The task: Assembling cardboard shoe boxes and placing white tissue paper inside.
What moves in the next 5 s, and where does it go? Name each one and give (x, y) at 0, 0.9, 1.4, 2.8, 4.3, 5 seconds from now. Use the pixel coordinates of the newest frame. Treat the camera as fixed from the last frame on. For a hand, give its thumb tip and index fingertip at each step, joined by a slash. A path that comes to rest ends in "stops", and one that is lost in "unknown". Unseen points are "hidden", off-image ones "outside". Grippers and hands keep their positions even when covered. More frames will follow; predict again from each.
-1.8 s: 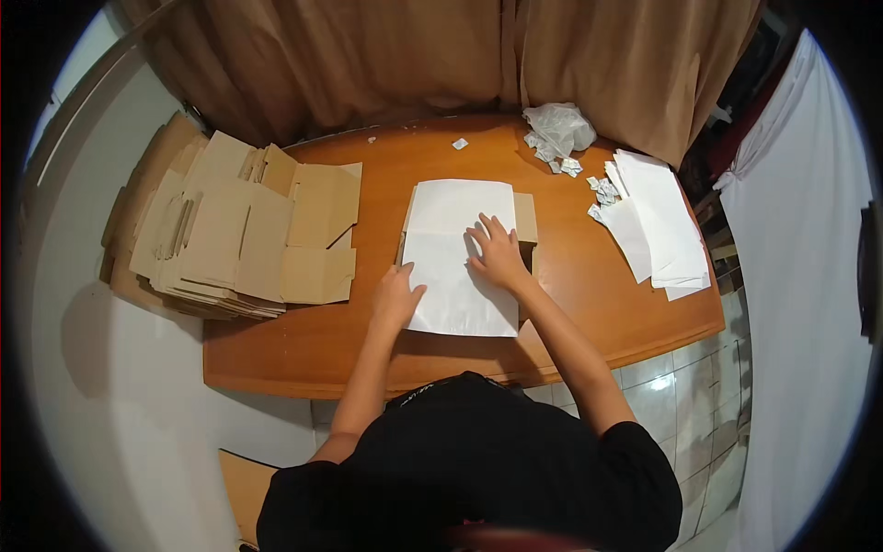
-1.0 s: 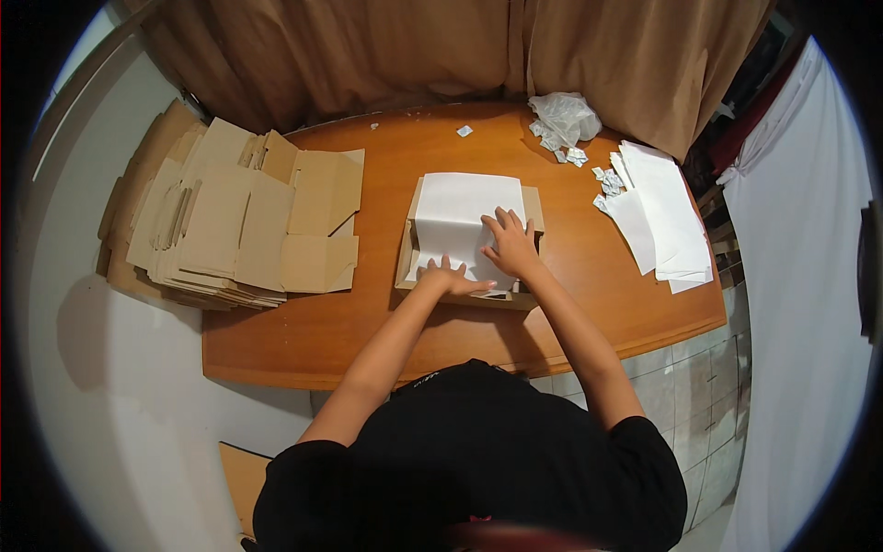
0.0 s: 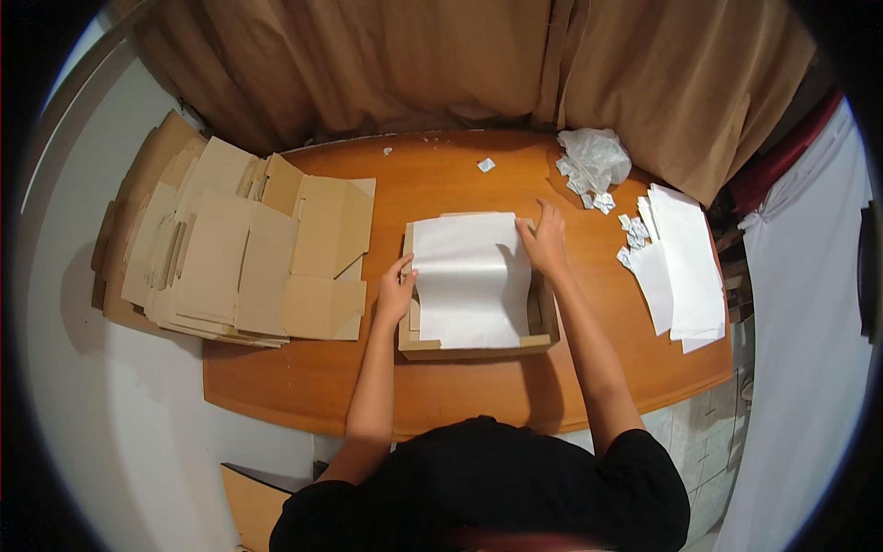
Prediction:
brown cardboard shoe box: (477, 293) (480, 290) (479, 291) (476, 315) stops
white tissue paper sheet: (472, 280) (478, 282) (475, 283) (473, 292) (477, 325) (481, 320)
small white silica gel packet: (486, 164) (499, 192) (481, 272) (469, 342) stops
left hand: (415, 271)/(412, 257) (423, 277)/(420, 263) (423, 270)/(420, 258) (435, 262)/(413, 240) (427, 328)/(408, 308) (413, 306)/(403, 292)
right hand: (519, 222)/(541, 200) (500, 192)/(502, 186) (490, 272)/(485, 263) (523, 276)/(542, 244) (530, 321)/(526, 306) (539, 310)/(547, 284)

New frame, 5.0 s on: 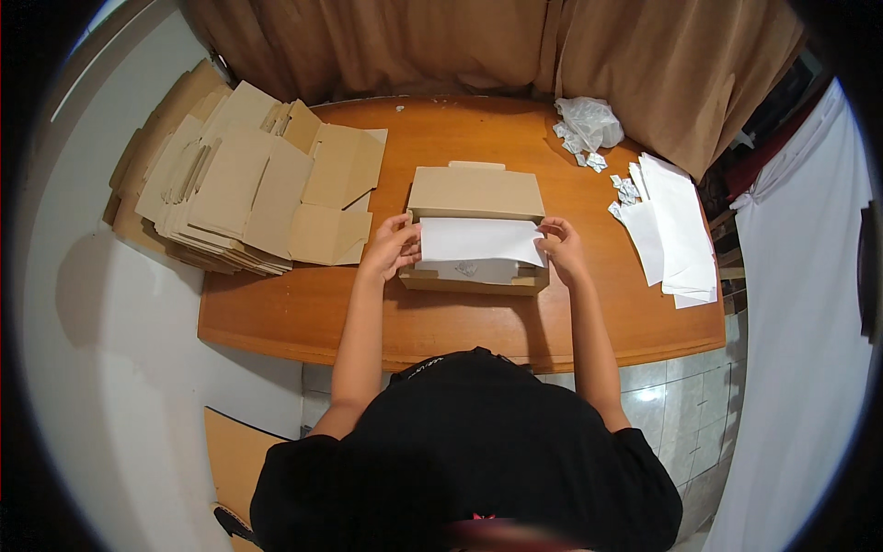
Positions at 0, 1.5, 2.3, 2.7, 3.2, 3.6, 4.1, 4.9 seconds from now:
brown cardboard shoe box: (475, 235) (478, 239) (473, 236) (474, 235) (420, 268) (400, 297) (274, 477) hidden
left hand: (418, 224)/(409, 218) (430, 278)/(405, 235) (438, 260)/(408, 236) (434, 253)/(411, 235) (381, 258)/(356, 256) (399, 357)/(373, 327) (333, 542)/(284, 512) unknown
right hand: (535, 242)/(543, 220) (570, 205)/(559, 200) (506, 271)/(519, 254) (504, 279)/(513, 264) (475, 299)/(485, 275) (441, 351)/(448, 314) (354, 516)/(336, 495) unknown

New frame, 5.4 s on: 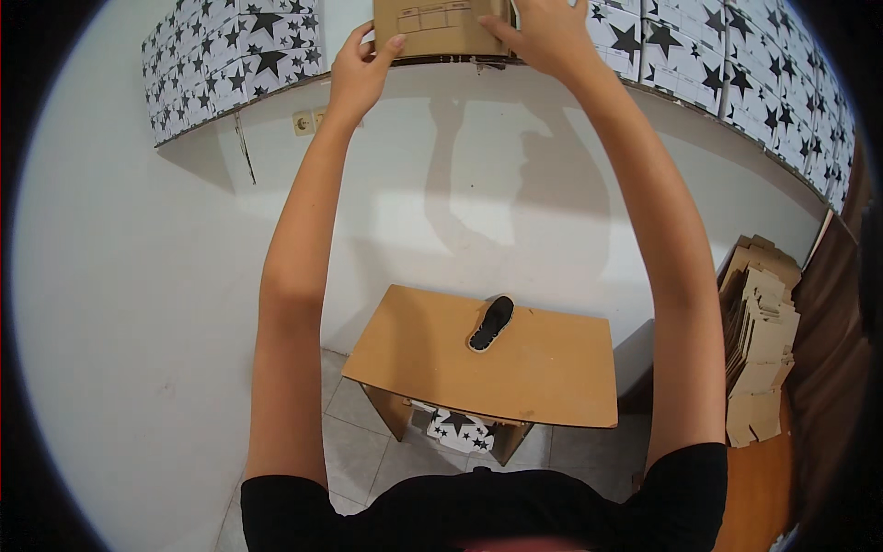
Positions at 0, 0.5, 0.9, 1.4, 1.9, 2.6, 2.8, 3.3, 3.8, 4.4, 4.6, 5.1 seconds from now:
brown cardboard shoe box: (441, 25) (469, 26) (476, 30) (473, 36) (473, 36) hidden hidden hidden hidden hidden hidden hidden
brown cardboard shoe box: (757, 379) (757, 379) (757, 379) (757, 379) (757, 379) (757, 379) (762, 401) (780, 402) (798, 453) hidden hidden (788, 472)
left hand: (403, 37)/(380, 27) (444, 39)/(415, 24) (452, 48)/(418, 26) (613, 123)/(597, 75) (786, 299)/(793, 275) (710, 449)/(720, 436) (713, 451)/(724, 443) (763, 436)/(770, 432) (759, 477)/(768, 479) (754, 517)/(761, 515) (773, 502)/(771, 503) (781, 462)/(781, 437)
right hand: (494, 19)/outside (525, 20)/outside (533, 34)/(531, 2) (627, 186)/(625, 161) (762, 378)/(768, 371) (704, 476)/(717, 475) (706, 473)/(722, 474) (728, 468)/(730, 476) (789, 483)/(785, 478) unknown

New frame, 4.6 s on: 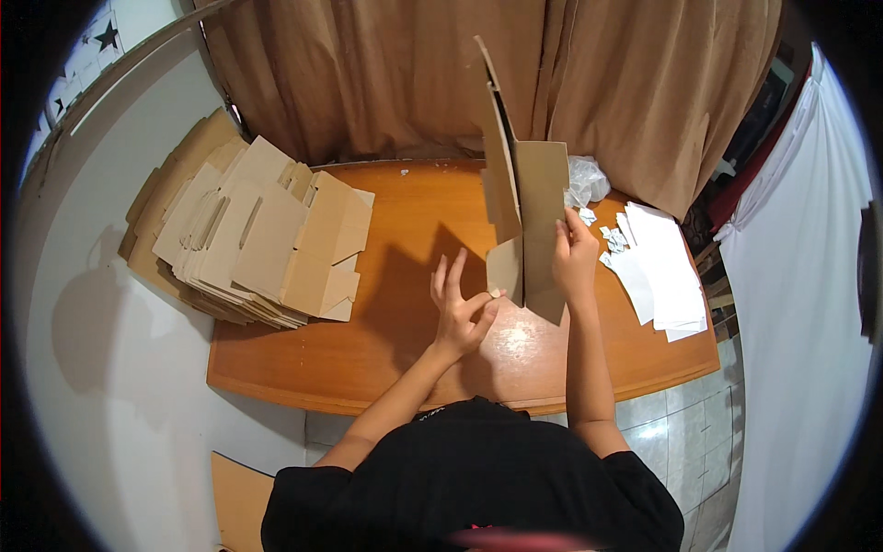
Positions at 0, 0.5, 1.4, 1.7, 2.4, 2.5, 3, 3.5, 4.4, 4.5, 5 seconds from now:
brown cardboard shoe box: (523, 207) (473, 275) (485, 289) (495, 287) (507, 287) (506, 289) (503, 300) (500, 305) (492, 298) stops
left hand: (499, 309)/(496, 298) (434, 265)/(393, 248) (393, 297)/(383, 302) (392, 305)/(383, 284) (441, 331)/(408, 287) (445, 330)/(412, 286) (450, 342)/(433, 303) (463, 362)/(436, 301) (432, 313)/(421, 295) (449, 322)/(441, 303) (473, 367)/(462, 333)
right hand: (558, 227)/(557, 210) (529, 267)/(515, 252) (510, 284)/(518, 277) (532, 302)/(542, 294) (544, 310)/(551, 281) (545, 311)/(545, 285) (562, 308)/(576, 297) (538, 308)/(538, 301) (506, 306)/(526, 267) stops

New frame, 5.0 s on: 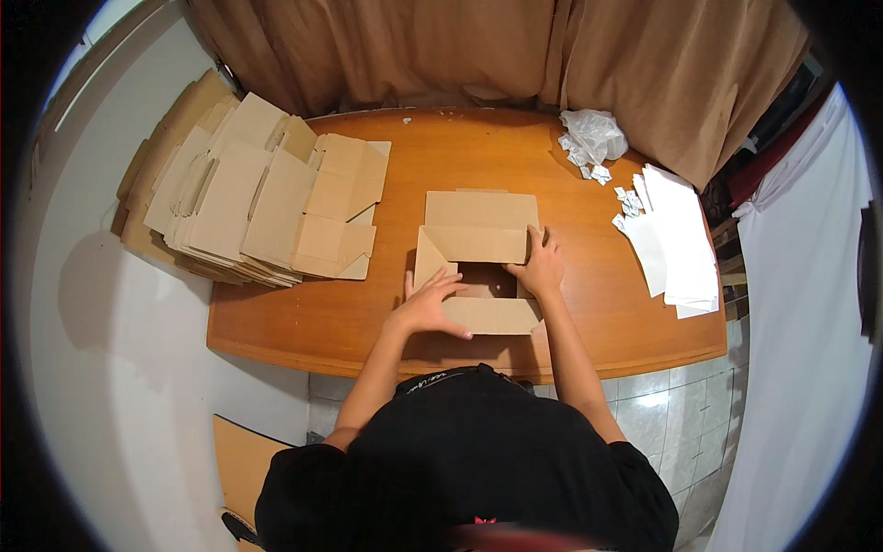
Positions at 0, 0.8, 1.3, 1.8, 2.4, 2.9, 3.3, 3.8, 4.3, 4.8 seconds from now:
brown cardboard shoe box: (477, 270) (481, 258) (479, 259) (464, 233) (497, 223) (518, 241) (568, 242) (588, 239) (551, 246) (524, 232)
white tissue paper sheet: (644, 250) (644, 250) (644, 250) (644, 250) (644, 250) (644, 250) (644, 250) (647, 237) (658, 207) (502, 232)
left hand: (468, 331)/(459, 294) (450, 261)/(425, 237) (437, 265)/(412, 247) (428, 253)/(399, 234) (538, 319)/(555, 287) (470, 265)/(435, 245) (529, 277)/(503, 247) (551, 288)/(544, 274) (513, 294)/(504, 292) (474, 297)/(447, 265)
right hand: (509, 266)/(532, 227) (515, 259)/(532, 230) (515, 262)/(535, 231) (519, 249)/(537, 234) (570, 253)/(551, 256) (566, 270)/(568, 263) (618, 265)/(620, 260) (647, 265)/(653, 260) (641, 223)/(646, 220) (507, 297)/(511, 292)

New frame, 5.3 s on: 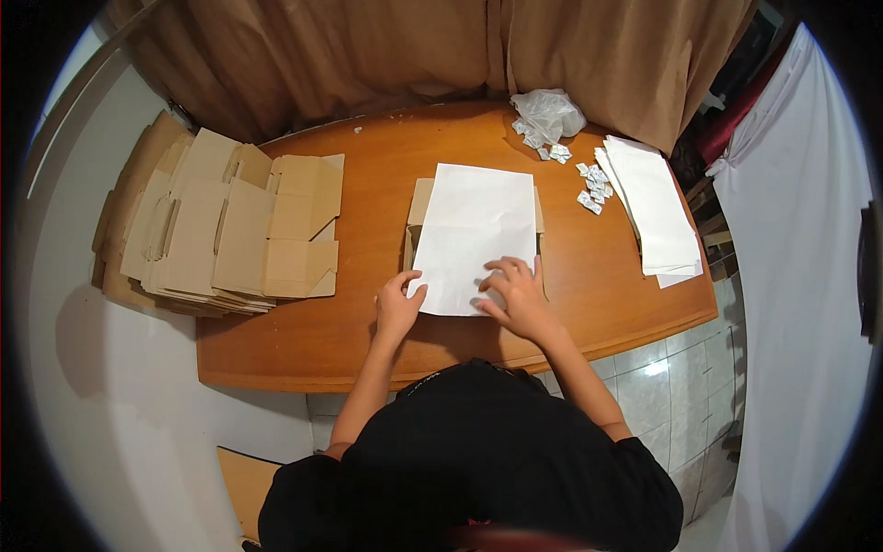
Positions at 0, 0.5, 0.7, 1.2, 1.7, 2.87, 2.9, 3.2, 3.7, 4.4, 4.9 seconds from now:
white tissue paper sheet: (475, 239) (475, 246) (474, 242) (470, 238) (480, 226) (479, 222) (479, 223) (472, 220) (471, 212) (476, 235) (475, 246)
left hand: (424, 287)/(417, 277) (457, 284)/(445, 268) (491, 291)/(485, 284) (506, 305)/(490, 291) (478, 289)/(494, 282) (448, 278)/(448, 271) (447, 274)/(447, 267) (436, 208)/(426, 198) (426, 194)/(404, 178) (420, 219)/(416, 204) (418, 253)/(422, 231)
right hand: (485, 301)/(489, 288) (500, 248)/(498, 222) (495, 240)/(491, 216) (493, 238)/(488, 215) (557, 207)/(564, 193) (528, 194)/(542, 189) (526, 197)/(542, 194) (521, 195)/(533, 191) (515, 182)/(519, 178) (530, 219)/(529, 204) (532, 234)/(534, 215)

